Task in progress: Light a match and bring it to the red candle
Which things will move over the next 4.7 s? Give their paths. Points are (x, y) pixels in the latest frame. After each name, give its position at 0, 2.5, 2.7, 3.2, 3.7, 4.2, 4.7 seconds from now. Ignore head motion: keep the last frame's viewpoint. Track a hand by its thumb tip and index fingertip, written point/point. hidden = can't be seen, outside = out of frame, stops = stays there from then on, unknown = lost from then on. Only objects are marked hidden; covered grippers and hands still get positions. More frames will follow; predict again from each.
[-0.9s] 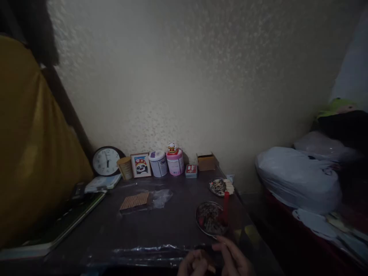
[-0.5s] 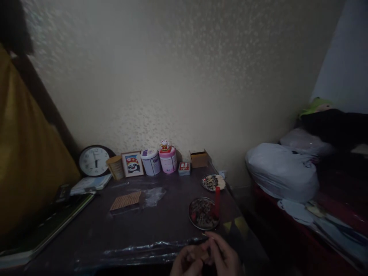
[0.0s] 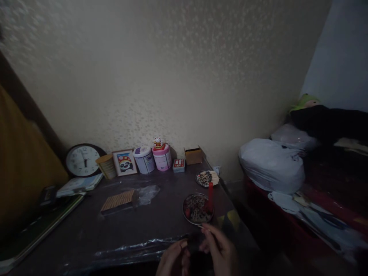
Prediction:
wooden match: (199, 225) (196, 243) (196, 242) (197, 237) (199, 232) (200, 228) (197, 230)
small brown matchbox: (184, 245) (186, 242) (180, 240) (159, 233) (139, 226) (142, 226) (145, 225)
left hand: (178, 242)/(189, 246) (183, 248)/(189, 243) unknown
right hand: (206, 230)/(200, 226) (201, 247)/(197, 244) (202, 247)/(197, 245) unknown

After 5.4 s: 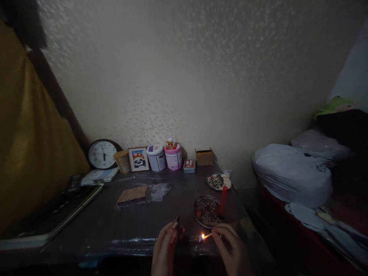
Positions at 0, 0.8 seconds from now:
left hand: (171, 229)/(176, 225) (170, 227)/(167, 221)

